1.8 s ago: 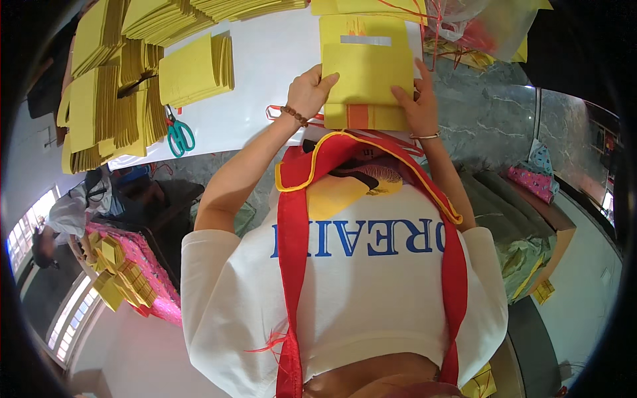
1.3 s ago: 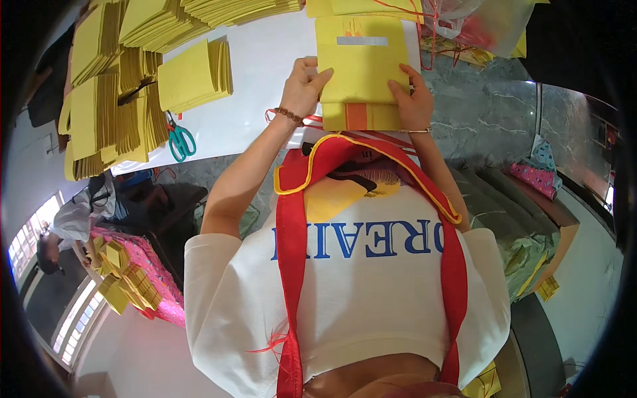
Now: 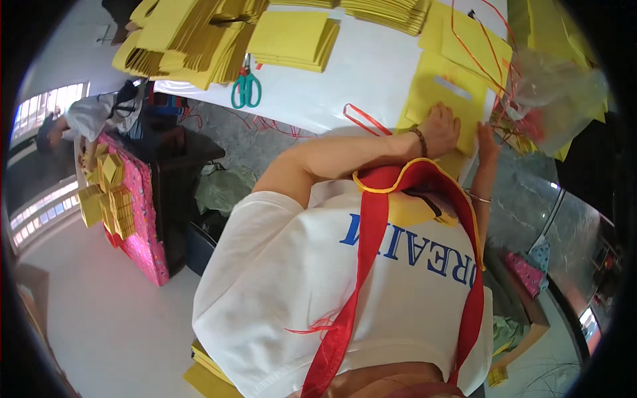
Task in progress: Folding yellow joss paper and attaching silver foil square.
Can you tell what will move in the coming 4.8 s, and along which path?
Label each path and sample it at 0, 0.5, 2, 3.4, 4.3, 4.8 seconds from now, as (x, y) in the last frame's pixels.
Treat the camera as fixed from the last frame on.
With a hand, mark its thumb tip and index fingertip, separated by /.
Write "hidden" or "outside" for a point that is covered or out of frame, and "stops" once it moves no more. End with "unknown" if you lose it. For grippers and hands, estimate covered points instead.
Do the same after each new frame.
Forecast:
yellow joss paper with silver foil: (441, 114) (296, 34) (284, 29) stops
left hand: (446, 132)/(454, 115) (282, 50)/(300, 26) (415, 151)/(432, 140) (422, 132)/(420, 131) (404, 122)/(427, 119) (417, 110)/(411, 108)
right hand: (482, 139)/(473, 121) (501, 147)/(484, 129) (457, 143)/(461, 131) (486, 148)/(462, 131) (456, 159)/(462, 141) (455, 146)/(460, 137)

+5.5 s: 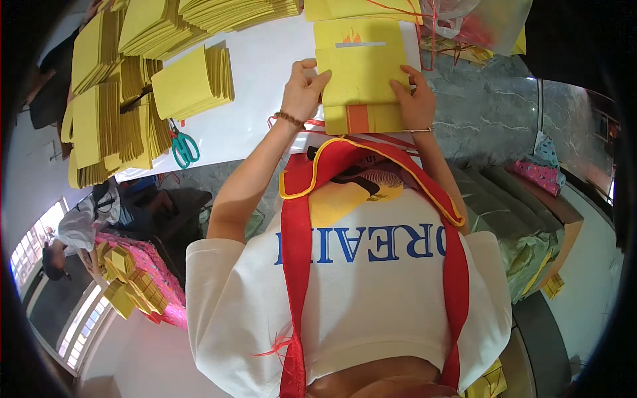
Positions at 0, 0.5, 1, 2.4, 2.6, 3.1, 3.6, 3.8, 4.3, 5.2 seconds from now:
yellow joss paper with silver foil: (362, 77) (362, 77) (364, 76) (198, 77) (197, 78) (189, 79) (183, 79) stops
left hand: (328, 76)/(322, 70) (371, 96)/(374, 71) (367, 105)/(372, 76) (195, 98)/(200, 74) (198, 102)/(201, 75) (189, 105)/(188, 74) (354, 124)/(358, 108) (357, 123)/(357, 113) (353, 111)/(351, 107) (349, 102)/(350, 103)
right hand: (393, 82)/(403, 68) (392, 83)/(402, 68) (371, 107)/(383, 76) (436, 82)/(420, 74) (431, 80)/(418, 73) (401, 91)/(401, 76) (393, 91)/(394, 80) (405, 85)/(395, 81) (417, 80)/(396, 79) (418, 86)/(397, 78)

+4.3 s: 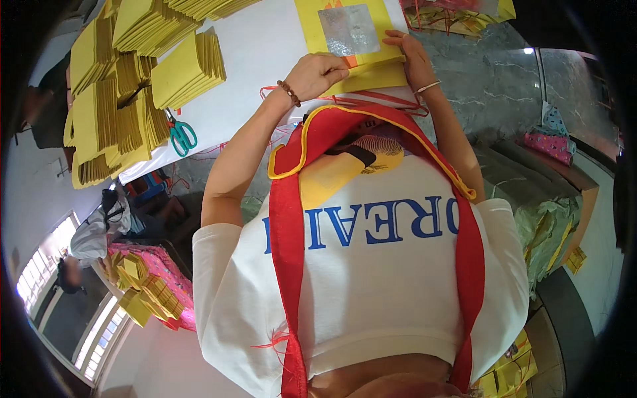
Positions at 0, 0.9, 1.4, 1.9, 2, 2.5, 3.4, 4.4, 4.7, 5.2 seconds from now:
yellow joss paper with silver foil: (351, 37) (351, 38) (353, 37) (355, 62) (354, 57) (353, 48) (349, 48) (342, 40) (260, 64) (188, 69)
left hand: (345, 73)/(343, 72) (340, 66)/(342, 69) (322, 73)/(333, 48) (324, 90)/(333, 76) (326, 81)/(327, 73) (322, 55)/(316, 54) (366, 67)/(369, 40) (349, 62)/(354, 35) (239, 85)/(249, 57) (184, 87)/(191, 64)
right hand: (405, 38)/(385, 42) (407, 42)/(385, 40) (390, 62)/(387, 50) (392, 89)/(383, 71) (389, 85)/(383, 67) (382, 57)/(387, 34) (377, 59)/(384, 35) (383, 54)/(390, 26) (382, 56)/(381, 33) (381, 57)/(377, 43)

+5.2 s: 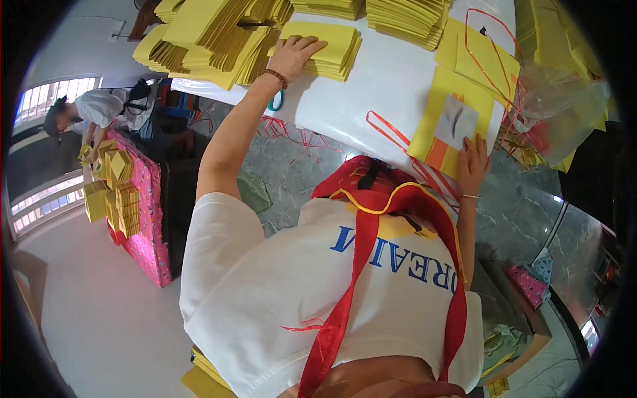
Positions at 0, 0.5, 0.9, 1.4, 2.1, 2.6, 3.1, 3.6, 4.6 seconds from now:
left hand: (303, 55)/(324, 43) (304, 64)/(327, 46) (304, 60)/(325, 36) (418, 148)/(435, 136) (429, 147)/(429, 143) (429, 137)/(426, 137) (420, 136)/(442, 116) (422, 126)/(439, 125) (431, 114)/(426, 110)
right hand: (461, 151)/(465, 139) (460, 154)/(467, 141) (457, 153)/(467, 140) (453, 150)/(464, 138) (485, 154)/(467, 137) (479, 156)/(467, 138) (458, 156)/(460, 144) (464, 161)/(469, 147) (466, 145)/(483, 140)

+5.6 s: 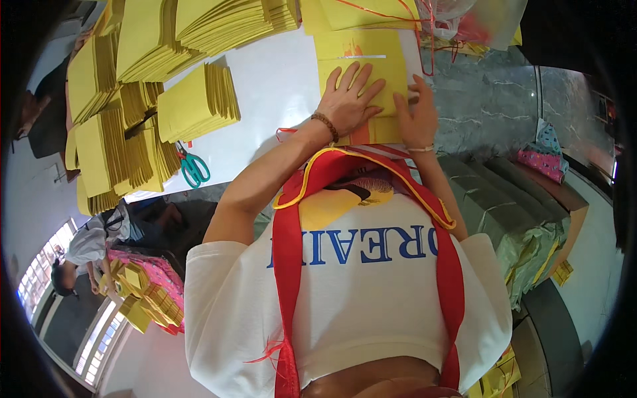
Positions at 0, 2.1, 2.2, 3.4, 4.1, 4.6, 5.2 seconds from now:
yellow joss paper with silver foil: (364, 88) (183, 98) (182, 97) (179, 103) stops
left hand: (377, 108)/(383, 80) (198, 127)/(190, 97) (195, 129)/(186, 97) (328, 126)/(355, 108) (347, 137)/(349, 129) (344, 113)/(341, 109) (339, 102)/(339, 105)
right hand: (393, 96)/(411, 79) (410, 86)/(412, 75) (409, 87)/(410, 76) (395, 78)/(400, 65) (390, 86)/(389, 77) (424, 86)/(399, 80) (399, 107)/(395, 88)

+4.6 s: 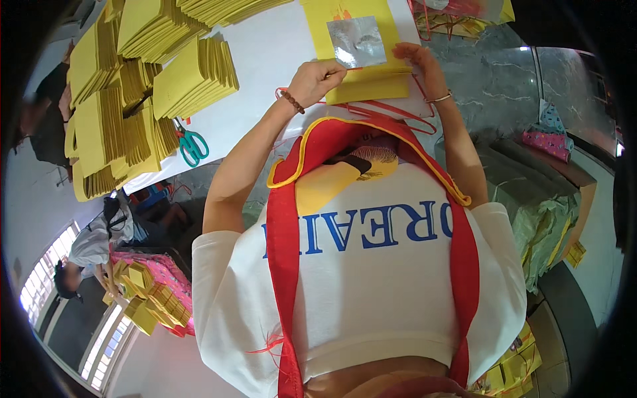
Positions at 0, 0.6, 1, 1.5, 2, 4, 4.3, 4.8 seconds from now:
left hand: (343, 75)/(341, 74) (338, 66)/(339, 71) (346, 90)/(377, 77) (351, 96)/(371, 84) (353, 100)/(368, 87) (355, 105)/(365, 81) (350, 85)/(356, 70) (338, 84)/(333, 41)
right hand: (421, 46)/(396, 44) (399, 69)/(392, 52) (400, 67)/(396, 54) (397, 70)/(389, 57) (401, 66)/(395, 58) (398, 58)/(393, 46) (401, 60)/(394, 46) (395, 60)/(393, 52)

